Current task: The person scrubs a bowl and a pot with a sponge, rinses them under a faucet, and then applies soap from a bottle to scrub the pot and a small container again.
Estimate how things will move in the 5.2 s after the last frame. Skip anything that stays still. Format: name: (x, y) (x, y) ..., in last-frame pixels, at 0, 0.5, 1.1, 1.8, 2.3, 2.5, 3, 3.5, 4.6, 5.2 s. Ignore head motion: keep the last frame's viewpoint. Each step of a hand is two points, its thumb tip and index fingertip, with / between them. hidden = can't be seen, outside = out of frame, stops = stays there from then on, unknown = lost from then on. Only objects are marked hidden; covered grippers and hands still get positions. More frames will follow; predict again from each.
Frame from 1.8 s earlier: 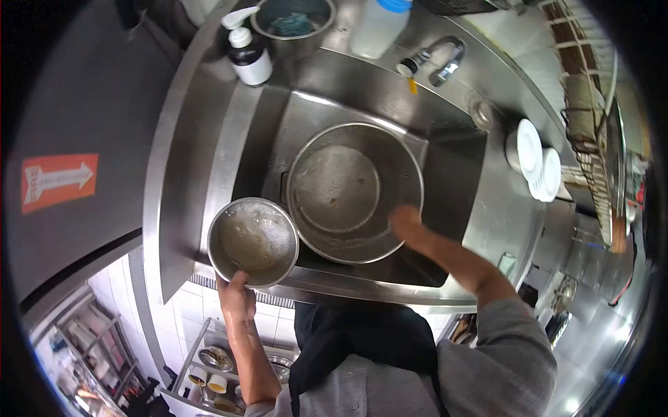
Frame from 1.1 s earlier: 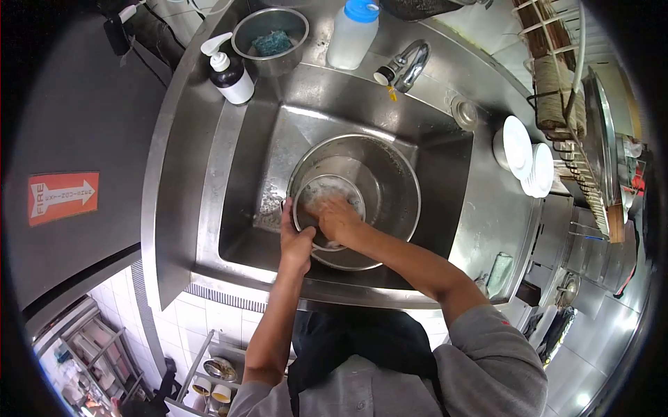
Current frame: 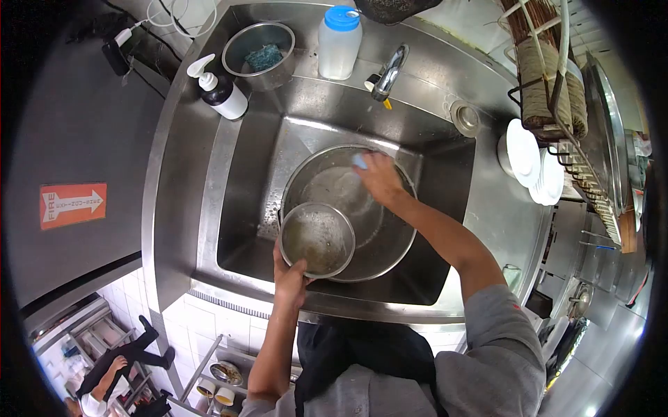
small steel bowl: (316, 240) (315, 245) (446, 240) (493, 253) (498, 248) stops
blue and green sponge: (360, 162) (396, 191) (447, 236) (506, 248) (399, 168) (348, 258) (336, 265) (332, 260) (487, 347) (449, 277)
dark steel wool scrap: hidden hidden (482, 299) (482, 299) (482, 299) (482, 299) (482, 299) (482, 299) (480, 301) (403, 262)
left hand: (306, 264)/(283, 236) (307, 274)/(282, 243) (444, 261)/(435, 225) (422, 230)/(413, 211) (293, 219)/(286, 215) (287, 193)/(283, 187) (283, 215)/(278, 209) (295, 174)/(294, 166) (476, 306)/(477, 301) (401, 262)/(398, 256)
right hand: (365, 179)/(356, 168) (401, 212)/(394, 204) (445, 255)/(449, 233) (497, 253)/(504, 234) (402, 208)/(398, 196) (354, 266)/(353, 259) (356, 274)/(353, 267) (345, 269)/(337, 265) (497, 356)/(493, 336) (453, 284)/(463, 258)

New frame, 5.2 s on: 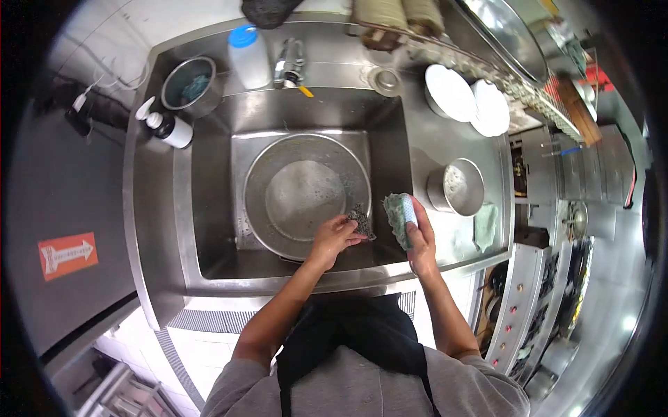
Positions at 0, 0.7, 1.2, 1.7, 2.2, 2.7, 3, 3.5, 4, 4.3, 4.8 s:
large steel pot: (307, 197) (307, 197) (307, 197) (301, 198) (314, 198) (311, 198) (314, 201) (323, 197) (328, 199) (322, 202) (316, 202)
blue and green sponge: (401, 219) (338, 212) (350, 195) (276, 242) (291, 241) (317, 213) (335, 195) (365, 163) (369, 165) (362, 226) (340, 248)
dark steel wool scrap: (360, 223) (337, 215) (340, 198) hidden hidden hidden hidden hidden hidden hidden hidden
left hand: (356, 222)/(355, 220) (327, 217)/(331, 214) (271, 211)/(249, 205) (246, 213)/(242, 214) (255, 197)/(251, 195) (256, 197)/(252, 195) (256, 197)/(253, 192) (266, 176)/(264, 171) (272, 209)/(267, 207) (265, 190)/(262, 185) (260, 205)/(256, 202)
right hand: (407, 223)/(409, 198) (351, 207)/(335, 198) (352, 205)/(348, 187) (280, 251)/(280, 239) (295, 248)/(290, 237) (278, 202)/(285, 189) (367, 225)/(364, 217) (382, 199)/(376, 191) (378, 194)/(371, 182) (373, 234)/(362, 229) (343, 255)/(338, 246)

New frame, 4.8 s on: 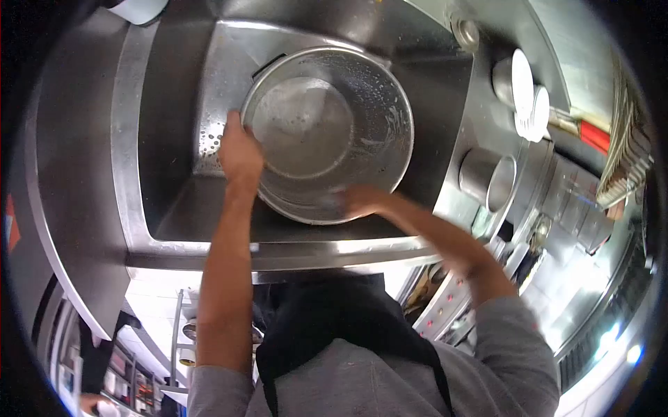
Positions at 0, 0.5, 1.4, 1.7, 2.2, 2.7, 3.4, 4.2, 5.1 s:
large steel pot: (327, 136) (337, 136) (330, 124) (319, 118) (314, 123) (319, 130) (306, 106) (306, 110) (301, 107)
blue and green sponge: (336, 198) (403, 126) (262, 139) (370, 61) (379, 99) (264, 108) (368, 119) (240, 142) (271, 20)
left hand: (248, 127)/(242, 120) (264, 106)/(262, 98) (250, 135)/(242, 126) (238, 86)/(237, 72) (235, 91)/(232, 80) (244, 122)/(237, 119) (233, 65)/(239, 48) (248, 47)/(251, 40) (216, 103)/(210, 97)
right hand: (341, 209)/(332, 194) (406, 149)/(394, 127) (258, 148)/(251, 147) (379, 88)/(361, 63) (369, 135)/(348, 115) (251, 114)/(241, 118) (388, 141)/(375, 129) (237, 154)/(236, 143) (296, 29)/(268, 17)

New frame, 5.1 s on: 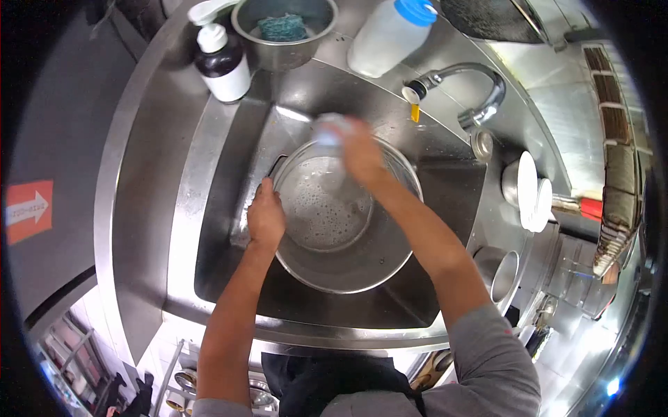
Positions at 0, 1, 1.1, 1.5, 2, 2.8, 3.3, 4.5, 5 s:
large steel pot: (345, 214) (344, 218) (347, 221) (363, 209) (355, 223) (332, 209) (332, 205) (340, 206) (342, 208)
blue and green sponge: (330, 130) (418, 237) (413, 254) (377, 127) (401, 162) (344, 173) (351, 179) hidden hidden
left hand: (275, 195)/(270, 188) (274, 207)/(267, 203) (277, 225)/(268, 220) (302, 171)/(297, 170) (303, 177)/(298, 171) (265, 201)/(258, 198) (269, 195)/(262, 192) (281, 188)/(275, 177) (283, 189)/(278, 177)
right hand: (349, 143)/(328, 127) (403, 246)/(427, 239) (398, 256)/(416, 257) (395, 144)/(396, 127) (406, 172)/(411, 157) (337, 190)/(340, 166) (340, 194)/(343, 181) (308, 236)/(304, 226) (305, 216)/(299, 209)

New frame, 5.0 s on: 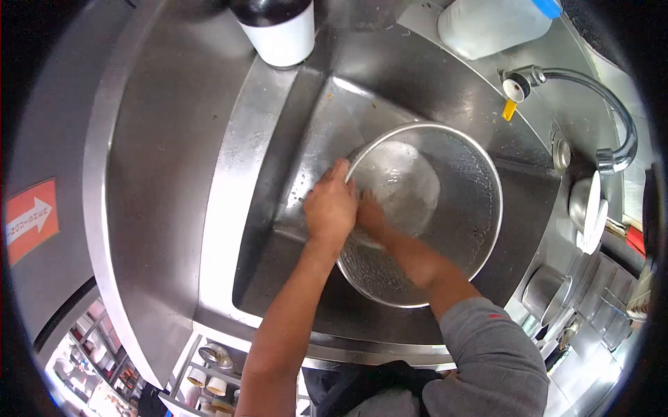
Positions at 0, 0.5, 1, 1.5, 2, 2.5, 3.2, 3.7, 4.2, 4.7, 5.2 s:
large steel pot: (419, 214) (419, 214) (419, 221) (423, 222) (422, 220) (423, 220) (424, 236) (432, 235) (430, 234) (438, 224) (426, 224)
blue and green sponge: hidden (402, 151) (399, 164) (380, 175) (359, 187) (379, 166) (377, 292) (383, 293) (375, 277) (433, 159) (452, 215)
left hand: (349, 182)/(342, 167) (352, 180)/(345, 168) (357, 181)/(349, 170) (359, 181)/(355, 165) (356, 178)/(350, 166) (356, 179)/(350, 163) (369, 179)/(360, 168) (355, 227)/(347, 214) (352, 242)/(340, 230) (361, 226)/(353, 213) (346, 198)/(341, 192)
right hand: (360, 205)/(354, 195) (392, 159)/(390, 147) (370, 161)/(375, 158) (409, 214)/(412, 212) (353, 198)/(352, 180) (372, 177)/(374, 155) (385, 302)/(369, 275) (390, 306)/(381, 290) (375, 281)/(374, 275) (430, 172)/(430, 158) (438, 245)/(433, 228)

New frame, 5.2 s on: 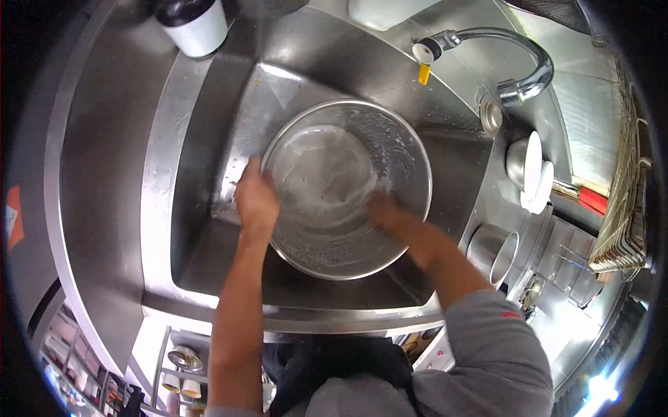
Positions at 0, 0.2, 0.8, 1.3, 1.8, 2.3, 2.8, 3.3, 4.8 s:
large steel pot: (345, 189) (349, 188) (358, 202) (356, 199) (366, 188) (371, 190) (362, 188) (349, 144) (353, 181)
blue and green sponge: (380, 182) (389, 204) (393, 171) (395, 140) (375, 120) (347, 96) (427, 140) (412, 201) (328, 273)
left hand: (266, 171)/(261, 166) (280, 154)/(274, 145) (289, 206)/(278, 194) (297, 155)/(293, 140) (292, 181)/(285, 180) (295, 185)/(291, 189) (295, 145)/(286, 147) (296, 207)/(284, 211) (367, 212)/(366, 186)
right hand: (372, 214)/(366, 199) (390, 230)/(387, 210) (359, 257)/(363, 246) (400, 164)/(394, 153) (328, 220)/(328, 209) (355, 112)/(348, 91) (426, 153)/(437, 133) (397, 204)/(415, 201) (339, 256)/(329, 259)

